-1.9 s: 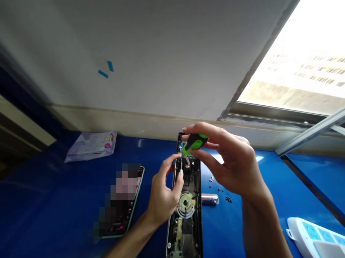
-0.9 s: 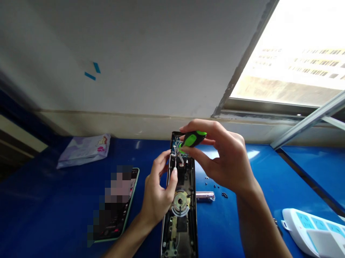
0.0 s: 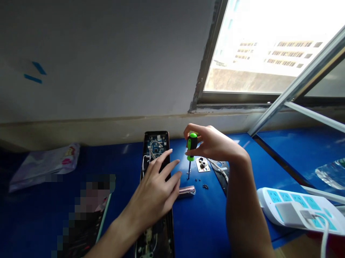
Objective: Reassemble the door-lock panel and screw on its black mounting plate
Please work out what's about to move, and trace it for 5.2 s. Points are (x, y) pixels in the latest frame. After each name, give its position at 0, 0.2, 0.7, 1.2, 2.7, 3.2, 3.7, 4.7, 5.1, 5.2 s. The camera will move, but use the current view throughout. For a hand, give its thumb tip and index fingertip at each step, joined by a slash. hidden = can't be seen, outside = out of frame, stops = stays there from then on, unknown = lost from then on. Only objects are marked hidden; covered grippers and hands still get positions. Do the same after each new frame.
green and black screwdriver: (191, 152) (190, 151) (195, 129) (173, 135) (170, 138) (170, 139) (171, 140) (171, 141) (168, 142) (168, 141)
small screw: hidden hidden (163, 166) (148, 177) (148, 177) (148, 177) (148, 179) (146, 180) stops
left hand: (177, 180)/(182, 175) (174, 179)/(181, 175) (147, 175)/(156, 168) (156, 178)/(157, 176) (157, 178)/(157, 177) (153, 178)/(157, 173) stops
right hand: (186, 153)/(186, 142) (186, 153)/(185, 141) (191, 124)/(202, 103) (167, 128)/(181, 108) (166, 141)/(175, 109) (166, 143)/(174, 110) (165, 143)/(173, 111) (166, 143)/(178, 110) (163, 144)/(176, 111) (163, 144)/(175, 112)

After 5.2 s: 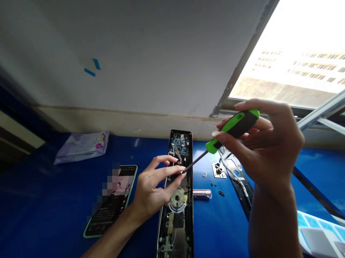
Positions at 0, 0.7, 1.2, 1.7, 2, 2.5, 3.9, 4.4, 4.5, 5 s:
green and black screwdriver: (222, 138) (220, 137) (213, 137) (215, 139) (211, 143) (203, 146) (195, 150) (197, 144) stops
left hand: (181, 172)/(184, 170) (179, 172)/(182, 169) (178, 170)/(182, 167) (183, 175)/(186, 167) (186, 179)/(188, 164) (185, 179)/(187, 162) (180, 172)/(184, 157) (179, 171)/(183, 158) stops
right hand: (213, 141)/(236, 113) (212, 138)/(234, 112) (208, 131)/(222, 107) (206, 137)/(221, 113) (202, 144)/(211, 124) (194, 150)/(197, 134) (199, 154)/(188, 131) (207, 137)/(196, 118) (203, 140)/(201, 122) (198, 140)/(201, 119)

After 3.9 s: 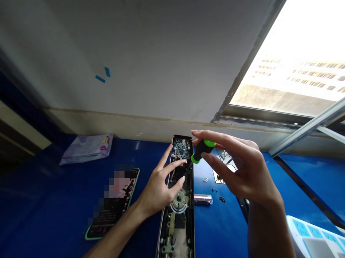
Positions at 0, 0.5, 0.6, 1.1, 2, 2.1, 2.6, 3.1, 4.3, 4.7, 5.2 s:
green and black screwdriver: (199, 153) (200, 148) (201, 149) (201, 148) (199, 145) (199, 146) (202, 149) (202, 148) (200, 146) (202, 146) (204, 145)
right hand: (202, 158)/(192, 136) (210, 141)/(200, 124) (206, 145)/(205, 128) (201, 145)/(204, 125) (205, 140)/(198, 121) (206, 140)/(201, 123) (202, 148)/(204, 131) (196, 147)/(198, 133) (199, 141)/(196, 127) (202, 144)/(199, 129) (203, 142)/(202, 128)

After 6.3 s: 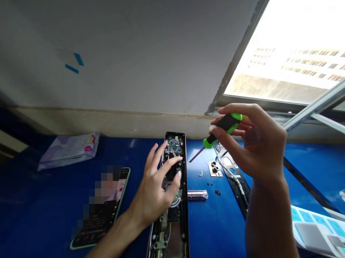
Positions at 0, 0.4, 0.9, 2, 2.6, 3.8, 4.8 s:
green and black screwdriver: (216, 135) (211, 149) (210, 148) (224, 143) (208, 142) (197, 147) (207, 146)
small screw: hidden hidden hidden (195, 181) (178, 175) (176, 174) (173, 180)
left hand: (176, 172)/(181, 160) (192, 180)/(196, 171) (192, 180)/(196, 171) (191, 185)/(193, 170) (181, 177)/(180, 175) (167, 172)/(175, 169) (177, 177)/(177, 178)
right hand: (211, 133)/(215, 117) (205, 145)/(207, 139) (205, 142)/(206, 136) (219, 131)/(228, 120) (205, 131)/(217, 119) (192, 142)/(197, 129) (202, 141)/(212, 119)

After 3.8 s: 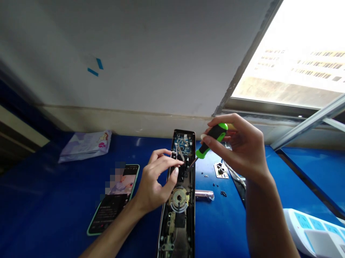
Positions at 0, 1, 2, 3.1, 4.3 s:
green and black screwdriver: (208, 145) (219, 144) (218, 138) (212, 137) (208, 130)
small screw: (188, 169) (184, 175) (197, 152) (192, 151) hidden
left hand: (176, 169)/(184, 167) (185, 175)/(186, 175) (183, 168)/(186, 155) (182, 167)/(186, 155) (182, 170)/(182, 152)
right hand: (203, 140)/(209, 129) (214, 140)/(225, 119) (211, 142)/(216, 121) (207, 140)/(212, 122) (213, 129)/(212, 103)

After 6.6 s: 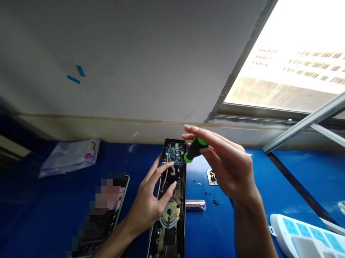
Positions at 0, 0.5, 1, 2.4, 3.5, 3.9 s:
green and black screwdriver: (192, 152) (193, 155) (189, 159) (201, 162) (221, 151) (218, 151)
left hand: (172, 182)/(172, 164) (171, 181)/(172, 164) (171, 181)/(171, 164) (175, 193)/(184, 182) (155, 181)/(153, 163) (155, 181)/(155, 164)
right hand: (199, 154)/(191, 131) (191, 158)/(188, 139) (190, 164)/(179, 146) (197, 161)/(197, 150) (230, 140)/(245, 124) (229, 140)/(243, 123)

